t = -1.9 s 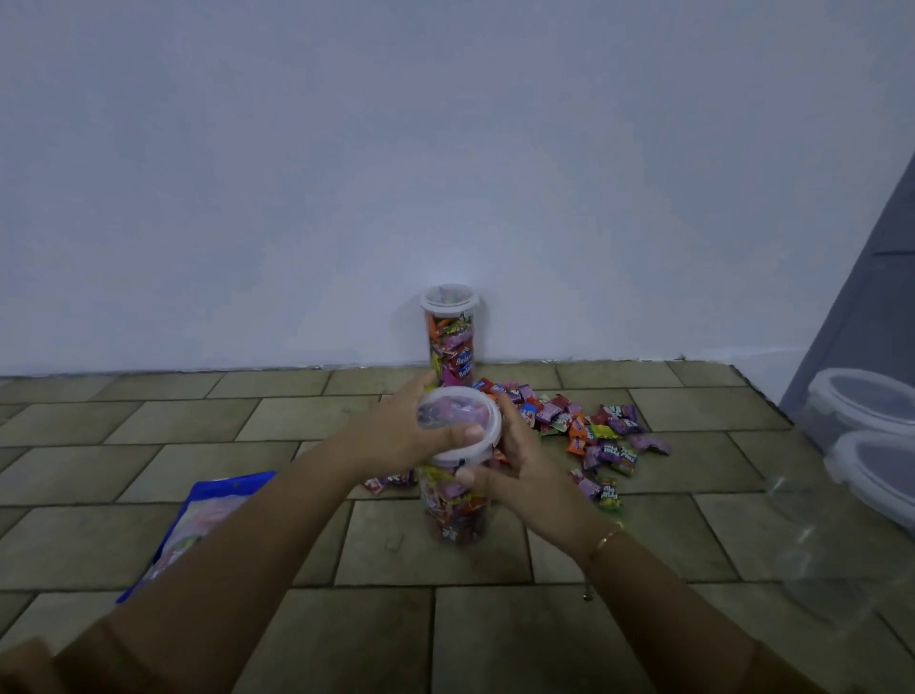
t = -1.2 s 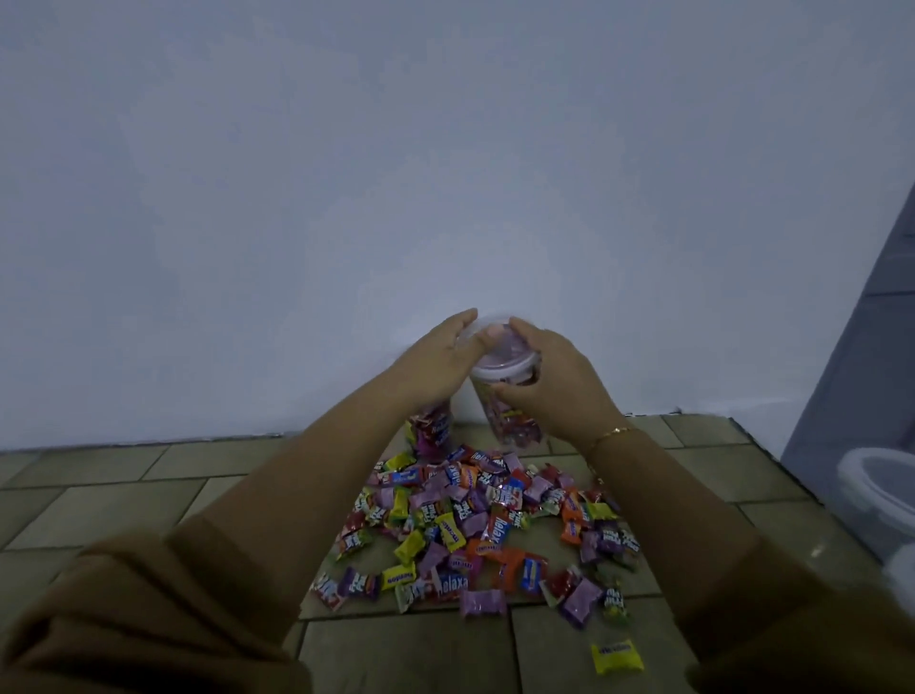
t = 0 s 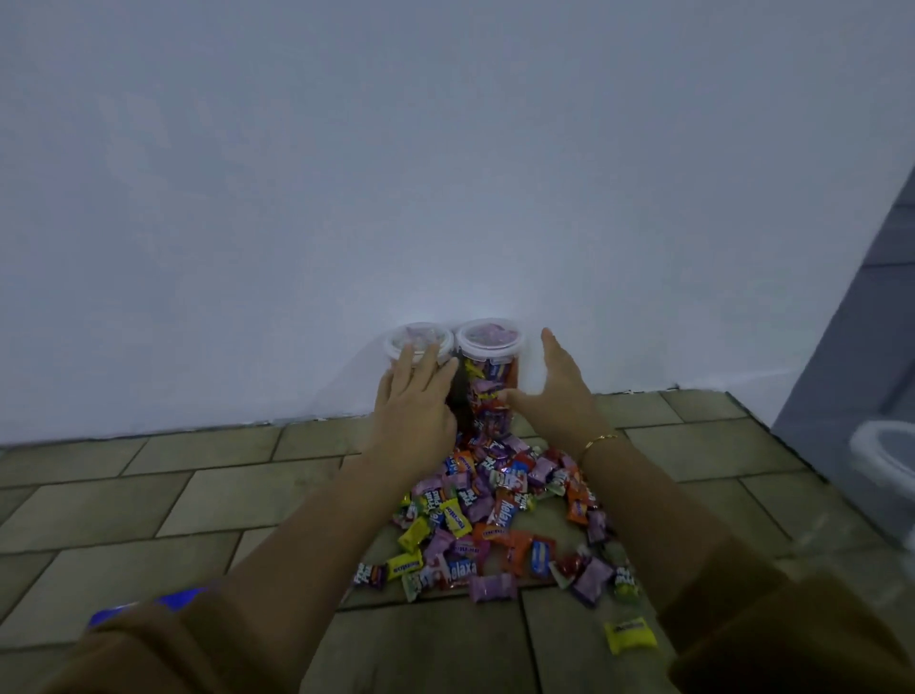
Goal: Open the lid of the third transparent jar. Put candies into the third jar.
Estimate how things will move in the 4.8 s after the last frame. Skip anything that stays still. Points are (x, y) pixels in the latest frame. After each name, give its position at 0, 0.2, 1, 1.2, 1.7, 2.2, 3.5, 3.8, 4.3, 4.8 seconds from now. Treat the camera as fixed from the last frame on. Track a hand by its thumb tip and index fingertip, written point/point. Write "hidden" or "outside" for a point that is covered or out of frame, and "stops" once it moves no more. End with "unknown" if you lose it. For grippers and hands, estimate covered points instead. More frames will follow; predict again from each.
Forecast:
clear plastic jar: (879, 587) (879, 587) (854, 610) (842, 595) (589, 591) (454, 607) (453, 634) (454, 639) (430, 623) (456, 630)
clear round lid with white rim: outside outside outside outside (637, 572) (442, 571) (446, 583) (446, 586) (497, 679) outside
handful of wrapped candies: (629, 634) (629, 634) (629, 634) (629, 634) (629, 634) (629, 634) (629, 634) (629, 634) (616, 635) (604, 637)
left hand: (448, 399)/(450, 347) (499, 443)/(503, 385) outside/(896, 553) outside (613, 563)/(614, 601) (400, 591)/(414, 587) outside/(446, 617) outside/(454, 620) outside/(414, 548) outside/(419, 549)
right hand: (498, 388)/(544, 327) (539, 434)/(567, 373) outside outside (696, 669)/(679, 576) (483, 650)/(456, 576) (430, 505)/(428, 548) (411, 520)/(447, 549) (415, 624)/(472, 594) outside/(515, 682)

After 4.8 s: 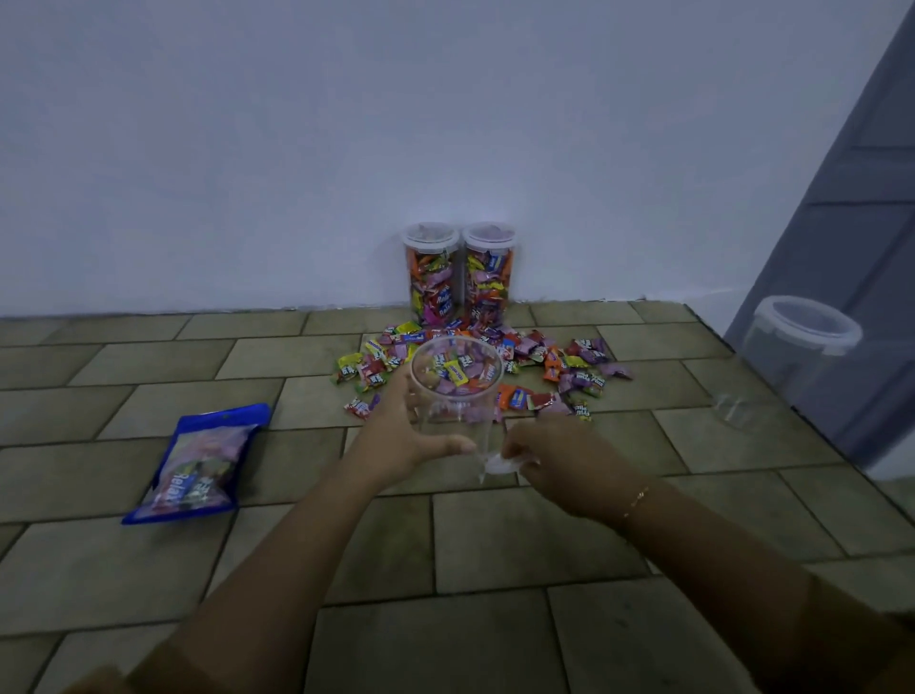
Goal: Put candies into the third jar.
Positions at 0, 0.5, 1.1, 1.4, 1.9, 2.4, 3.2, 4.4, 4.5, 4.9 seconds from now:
clear round lid with white rim: (508, 461) (534, 492) stops
handful of wrapped candies: (548, 431) (547, 432) (541, 422) (541, 412) (533, 324) (474, 309) (466, 333) hidden hidden hidden
handful of wrapped candies: hidden (393, 402) (385, 406) (380, 404) (366, 384) (421, 343) hidden hidden hidden hidden
left hand: (475, 449)/(434, 355) (395, 424)/(405, 364) (401, 406)/(388, 383) (385, 404)/(385, 393) (385, 387)/(377, 371) (450, 359)/(447, 325) (484, 404)/(450, 317) (422, 316)/(410, 308) (426, 350)/(425, 334) (447, 431)/(445, 384)
right hand: (517, 452)/(498, 444) (539, 425)/(527, 416) (536, 414)/(512, 400) (540, 411)/(527, 404) (519, 318)/(516, 310) (465, 301)/(463, 284) (464, 328)/(454, 315) (555, 326)/(547, 327) (558, 358)/(555, 345) (568, 418)/(547, 379)

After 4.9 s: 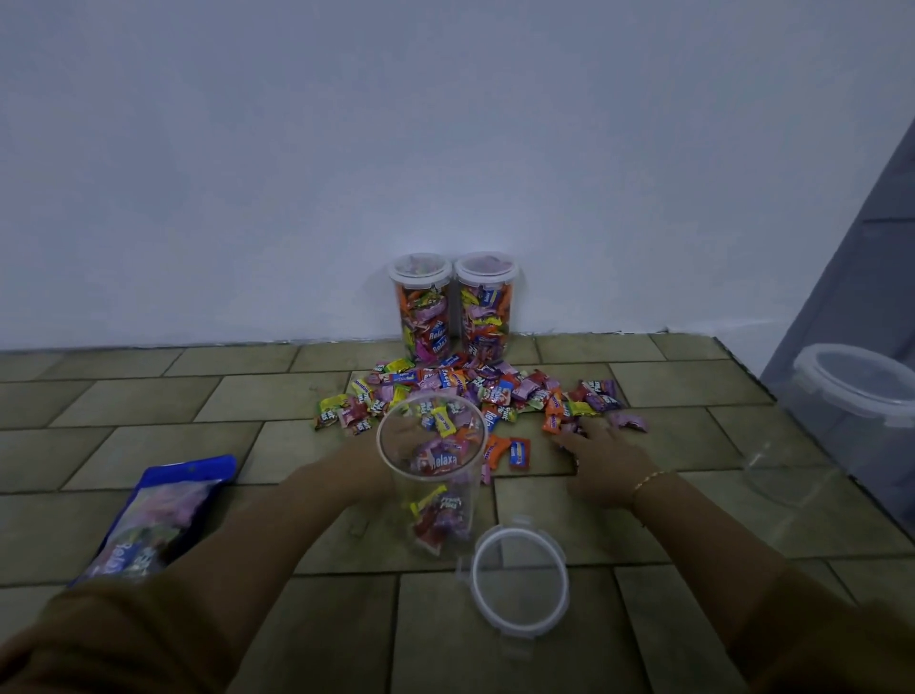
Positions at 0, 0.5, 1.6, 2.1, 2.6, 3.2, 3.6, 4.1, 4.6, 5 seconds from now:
handful of wrapped candies: hidden (552, 451) (477, 384) (452, 393) hidden hidden hidden hidden hidden hidden
handful of wrapped candies: hidden (371, 436) (409, 392) hidden hidden hidden hidden hidden hidden hidden
handful of wrapped candies: hidden hidden hidden hidden hidden hidden (499, 450) (516, 458) (544, 429) (499, 354)
handful of wrapped candies: hidden hidden hidden hidden hidden hidden hidden (356, 424) (356, 438) (332, 414)
left hand: (428, 492)/(431, 434) (389, 442)/(395, 441) (434, 403)/(439, 381) (463, 502)/(428, 375) (462, 500)/(430, 382) (348, 386)/(344, 390) (372, 417)/(339, 379) (364, 434)/(351, 404) (357, 456)/(356, 432) (353, 426)/(341, 406)
right hand: (570, 478)/(548, 429) (564, 455)/(550, 442) (485, 371)/(476, 352) (450, 394)/(434, 374) (446, 406)/(407, 394) (530, 446)/(530, 430) (483, 446)/(490, 422) (533, 450)/(519, 439) (544, 439)/(539, 450) (491, 357)/(490, 355)

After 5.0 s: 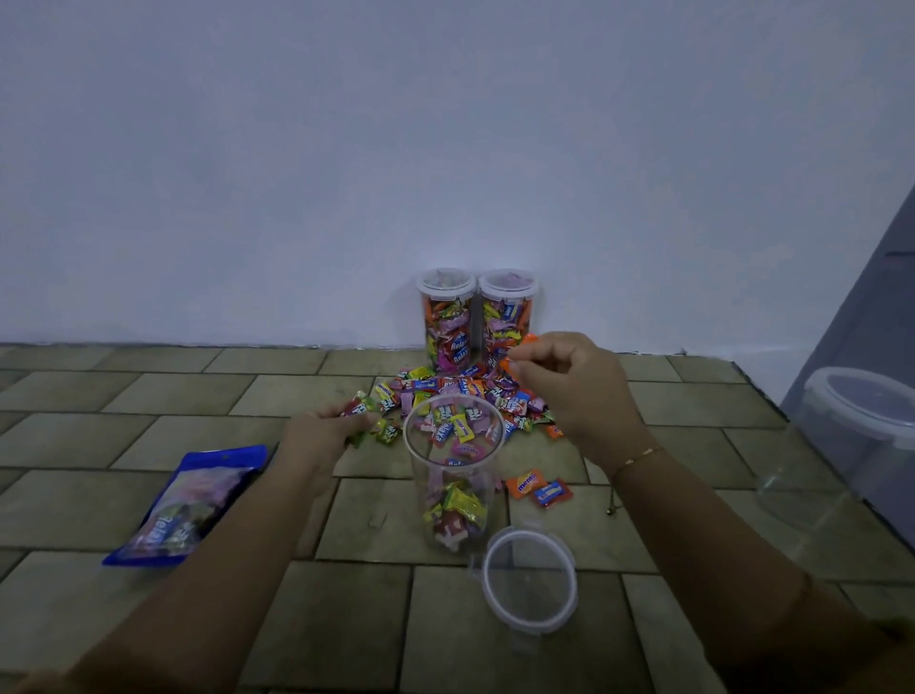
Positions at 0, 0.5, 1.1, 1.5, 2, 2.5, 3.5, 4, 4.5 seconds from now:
handful of wrapped candies: (518, 358) (459, 388) hidden hidden hidden hidden hidden hidden hidden
handful of wrapped candies: (357, 412) (382, 369) (424, 385) (431, 403) hidden hidden hidden hidden hidden
orange and blue wrapped candies: (538, 489) (538, 489) (538, 489) (538, 489) (524, 493) (539, 470) (461, 454) hidden hidden
handful of wrapped candies: hidden hidden hidden hidden hidden (392, 414) (353, 423) (410, 400) hidden
left hand: (377, 424)/(366, 406) (397, 373)/(401, 360) (449, 400)/(438, 365) (467, 403)/(462, 378) (396, 385)/(398, 380) (403, 434)/(406, 399) (364, 426)/(366, 410) (447, 395)/(423, 335) (398, 376)/(397, 360)
right hand: (510, 360)/(509, 357) (443, 400)/(445, 395) (493, 410)/(468, 391) (525, 378)/(507, 371) (541, 494)/(499, 465) (543, 469)/(521, 454) (467, 410)/(458, 376) (513, 395)/(504, 373) (571, 431)/(569, 411)

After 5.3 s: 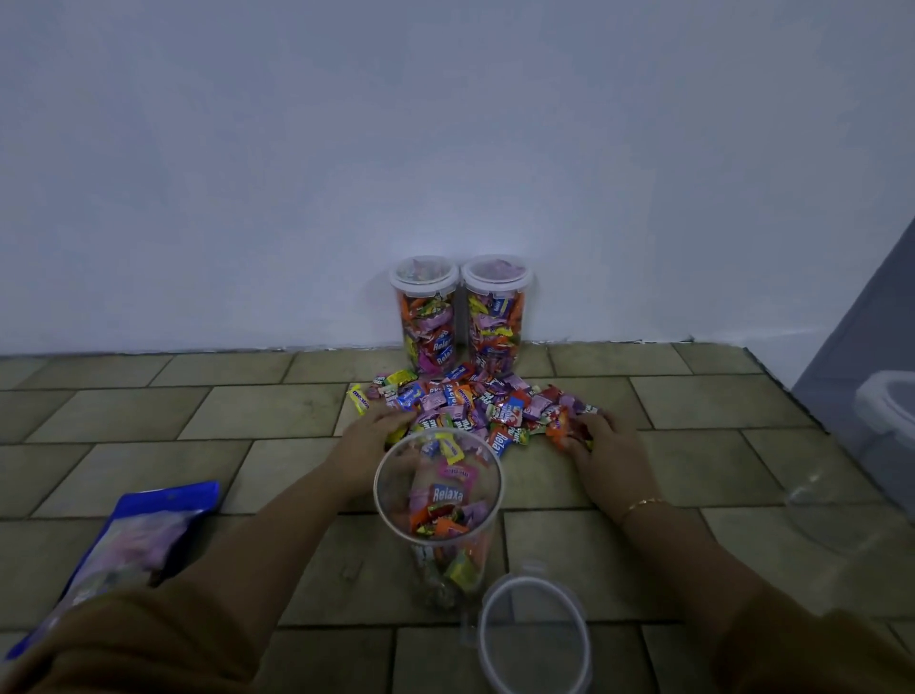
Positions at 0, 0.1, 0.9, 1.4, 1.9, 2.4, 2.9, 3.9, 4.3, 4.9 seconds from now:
clear plastic jar: (443, 521) (443, 521) (443, 521) (443, 521) (443, 521) (443, 521) (443, 521) (401, 493) (368, 480) (372, 474)
handful of wrapped candies: (575, 429) (578, 436) (544, 384) (495, 407) (493, 407) (487, 408) (464, 443) hidden hidden hidden
handful of wrapped candies: (395, 429) (386, 437) (308, 440) (376, 443) (401, 452) hidden hidden hidden hidden hidden
left hand: (436, 452)/(413, 412) (428, 451)/(413, 433) (326, 423)/(318, 413) (413, 427)/(404, 402) (438, 438)/(436, 411) (488, 525)/(434, 398) (490, 519)/(432, 415) (459, 578)/(395, 474) (429, 555)/(349, 453) (431, 536)/(354, 461)
right hand: (561, 438)/(577, 418) (573, 449)/(575, 431) (516, 375)/(522, 349) (478, 388)/(480, 358) (476, 395)/(477, 366) (465, 406)/(467, 355) (471, 399)/(455, 368) (490, 415)/(479, 400) (480, 510)/(522, 439) (452, 502)/(464, 497)

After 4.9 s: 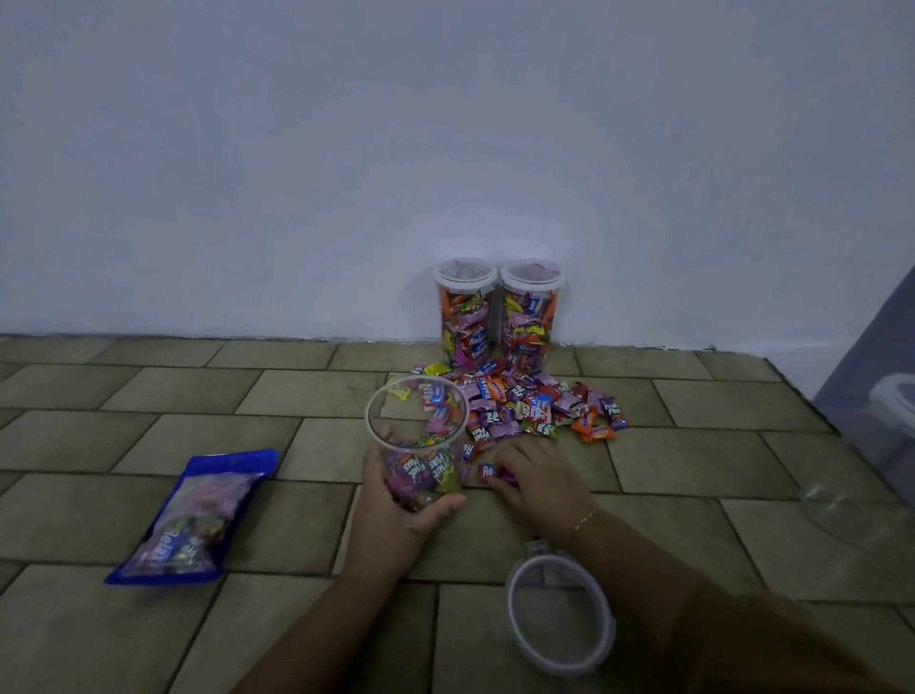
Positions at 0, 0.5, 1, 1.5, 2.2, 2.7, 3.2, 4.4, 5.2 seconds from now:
handful of wrapped candies: (493, 471) (534, 387) (463, 337) (429, 387) (412, 398) hidden hidden hidden hidden
handful of wrapped candies: hidden hidden hidden hidden hidden (523, 389) (553, 404) (440, 390) (423, 411)
right hand: (488, 478)/(497, 477) (516, 379)/(518, 371) (453, 322)/(452, 311) (416, 368)/(411, 366) (427, 375)/(409, 371) (462, 349)/(438, 343) (516, 424)/(529, 371) (430, 399)/(419, 383) (422, 409)/(416, 389)

